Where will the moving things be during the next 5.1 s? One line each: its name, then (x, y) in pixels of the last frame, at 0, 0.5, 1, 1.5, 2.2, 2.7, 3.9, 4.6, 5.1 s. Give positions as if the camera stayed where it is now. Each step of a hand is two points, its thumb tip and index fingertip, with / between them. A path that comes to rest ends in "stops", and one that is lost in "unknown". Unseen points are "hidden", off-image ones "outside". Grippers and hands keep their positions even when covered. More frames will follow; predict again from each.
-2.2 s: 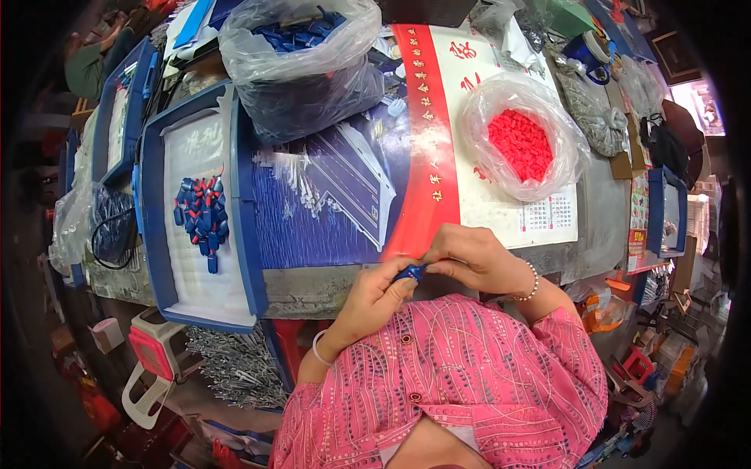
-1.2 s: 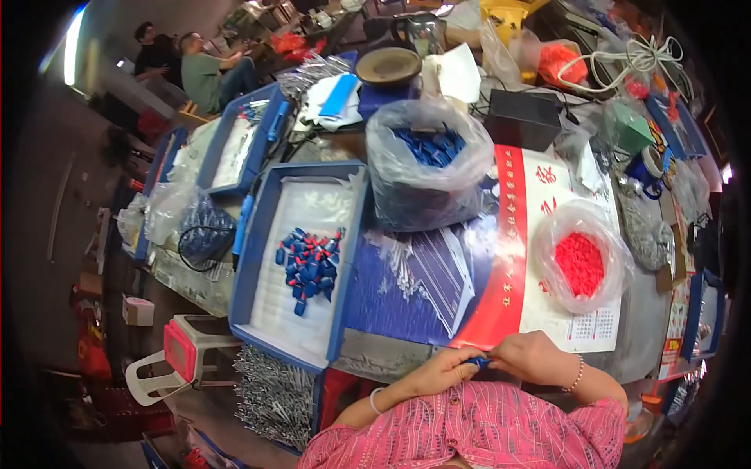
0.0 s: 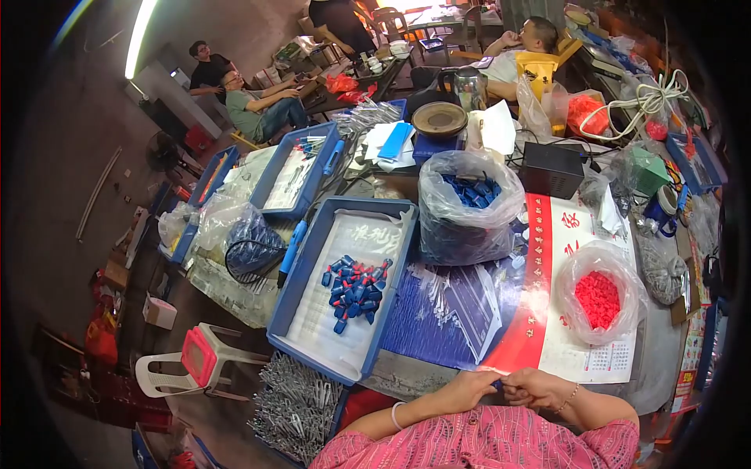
small blue plastic part with nozzle: (498, 385) (494, 385) (495, 381) (501, 378) (494, 378) (486, 383) (483, 368) (321, 285) hidden
left hand: (494, 391)/(501, 379) (493, 397)/(502, 391) (496, 387)/(499, 380) (496, 387)/(498, 376) (493, 386)/(494, 371) (483, 392)/(495, 382) (487, 375)/(488, 364) (326, 290)/(321, 283) (335, 298)/(326, 288)
right hand: (502, 382)/(512, 394) (505, 396)/(516, 387) (506, 384)/(517, 376) (506, 366)/(509, 389) (502, 370)/(507, 388) (498, 384)/(504, 378) (525, 338)/(513, 369) (492, 374)/(496, 383) (506, 372)/(510, 372)

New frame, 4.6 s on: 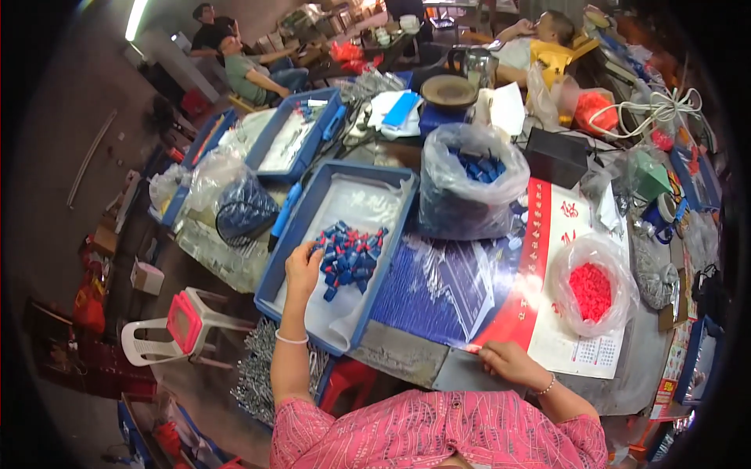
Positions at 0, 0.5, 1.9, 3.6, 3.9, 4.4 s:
left hand: (320, 252)/(315, 245) (329, 262)/(320, 251) (397, 318)/(400, 310) (458, 339)/(464, 330) (458, 338)/(464, 329) (468, 325)/(472, 305)
right hand: (483, 352)/(485, 361) (497, 351)/(501, 351) (649, 189)/(635, 189) (494, 167)/(490, 165) (493, 141)/(493, 135) (485, 296)/(487, 291)

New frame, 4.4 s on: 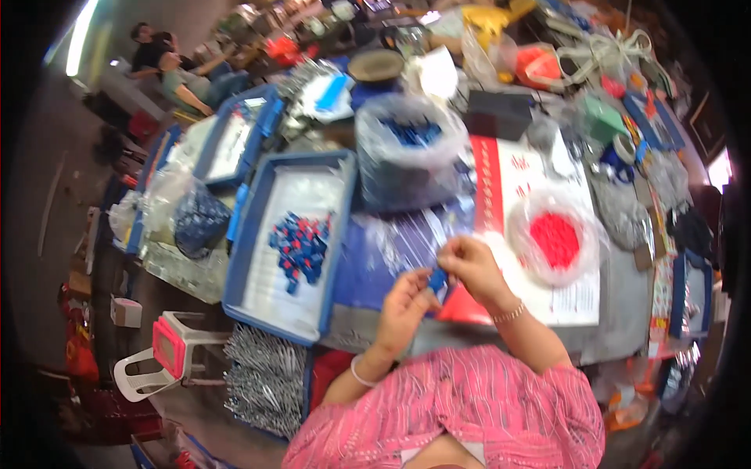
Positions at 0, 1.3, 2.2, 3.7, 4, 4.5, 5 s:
small blue plastic part with nozzle: (438, 279) (441, 303) (422, 318) (452, 300) (459, 299) (461, 298) (449, 300)
left hand: (429, 295)/(431, 274) (447, 306)/(444, 295) (427, 326)/(430, 311) (453, 308)/(458, 295) (460, 307)/(464, 295) (463, 307)/(468, 294) (453, 311)/(458, 296)
right hand: (441, 263)/(443, 258) (445, 293)/(448, 292) (507, 395)/(504, 384) (541, 242)/(540, 237) (547, 243)/(549, 238) (543, 253)/(542, 243) (481, 291)/(483, 281)

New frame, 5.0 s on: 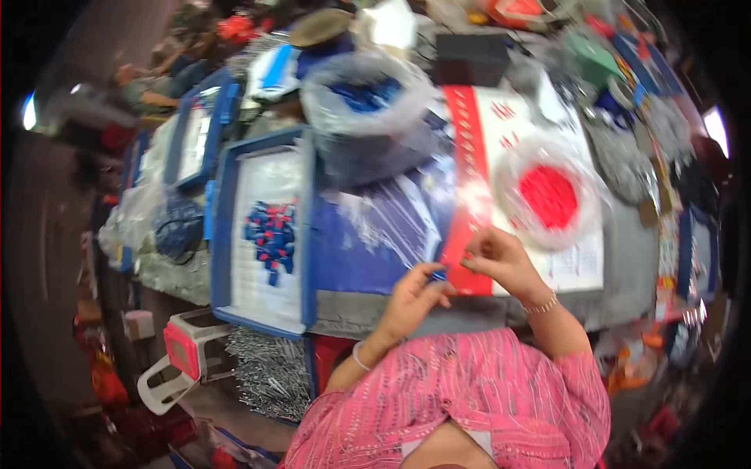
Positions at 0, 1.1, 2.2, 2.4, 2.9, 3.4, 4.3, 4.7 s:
small blue plastic part with nozzle: (437, 276) (426, 282) (444, 283) (446, 294) (444, 301) (426, 315) (418, 319) (434, 301)
left hand: (442, 287)/(446, 269) (439, 284)/(441, 277) (449, 287)/(441, 257) (450, 301)/(437, 256) (374, 387)/(383, 371) unknown
right hand: (470, 265)/(472, 253) (457, 285)/(458, 274) (465, 254)/(460, 255) (464, 261)/(458, 264) (466, 269)/(463, 272) (444, 290)/(444, 292) (433, 297)/(432, 298) (452, 286)/(450, 286)

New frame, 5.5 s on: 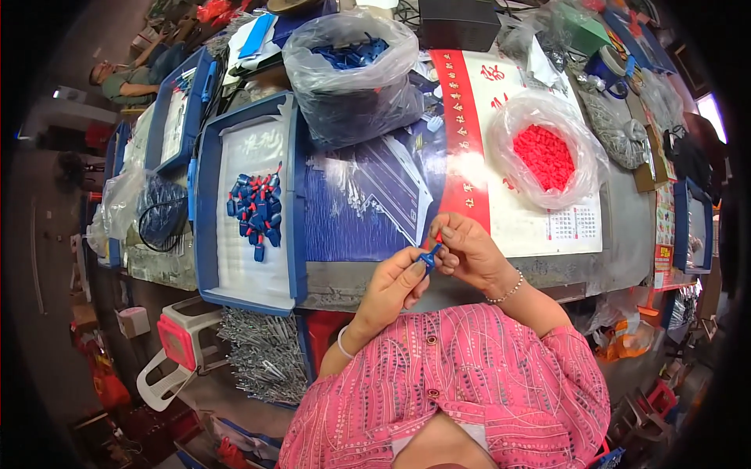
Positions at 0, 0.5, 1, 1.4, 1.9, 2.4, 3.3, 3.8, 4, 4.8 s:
small blue plastic part with nozzle: (427, 260) (429, 263) (430, 270) (426, 277) (434, 284) (439, 275) stops
small red plastic cap: (439, 238) (442, 248) (444, 258) (446, 265) hidden hidden hidden hidden hidden hidden
left hand: (420, 263)/(434, 264) (422, 267)/(436, 263) (422, 271)/(440, 273) (425, 283)/(435, 270) (431, 287)/(440, 274) (434, 284)/(439, 269) (439, 288)/(443, 283) (438, 278)/(439, 264) (442, 287)/(447, 280) (441, 283)/(447, 276)
right hand: (447, 228)/(438, 234) (447, 241)/(443, 240) (449, 262)/(450, 257) (447, 277)/(449, 261) (449, 287)/(452, 281) (449, 279)/(455, 276) (453, 294)/(464, 278) (449, 272)/(462, 279) (455, 288)/(464, 275) (456, 281)/(451, 272)

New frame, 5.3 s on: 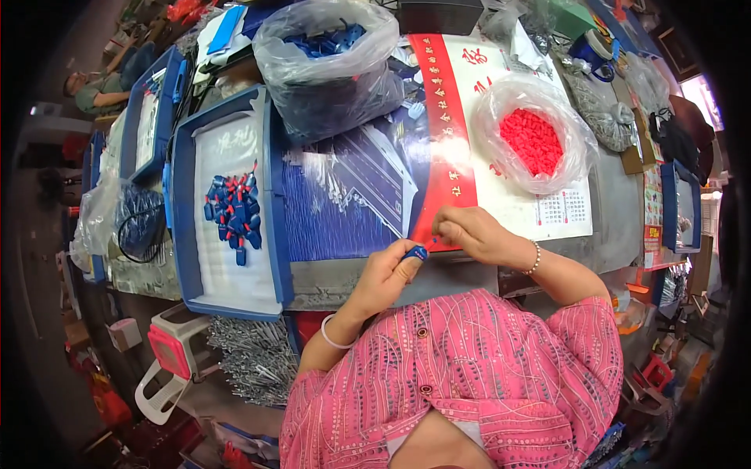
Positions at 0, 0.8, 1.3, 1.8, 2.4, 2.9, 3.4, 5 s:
small blue plastic part with nozzle: (417, 252) (418, 255) (419, 254) (222, 230) hidden hidden hidden hidden
small blue plastic part with nozzle: hidden hidden hidden hidden hidden hidden (378, 210) (429, 253)
left hand: (419, 261)/(423, 254) (421, 262)/(422, 254) (417, 260)/(427, 258) (230, 238)/(219, 229) (336, 263)/(337, 258) (357, 261)/(359, 247) (372, 259)/(366, 236) (430, 263)/(430, 250)
right hand: (440, 230)/(441, 234) (438, 235)/(444, 249) (440, 225)/(439, 244) (426, 252)/(432, 263) (356, 37)/(357, 33) (355, 41)/(353, 39) (383, 201)/(374, 195) (536, 145)/(537, 142)

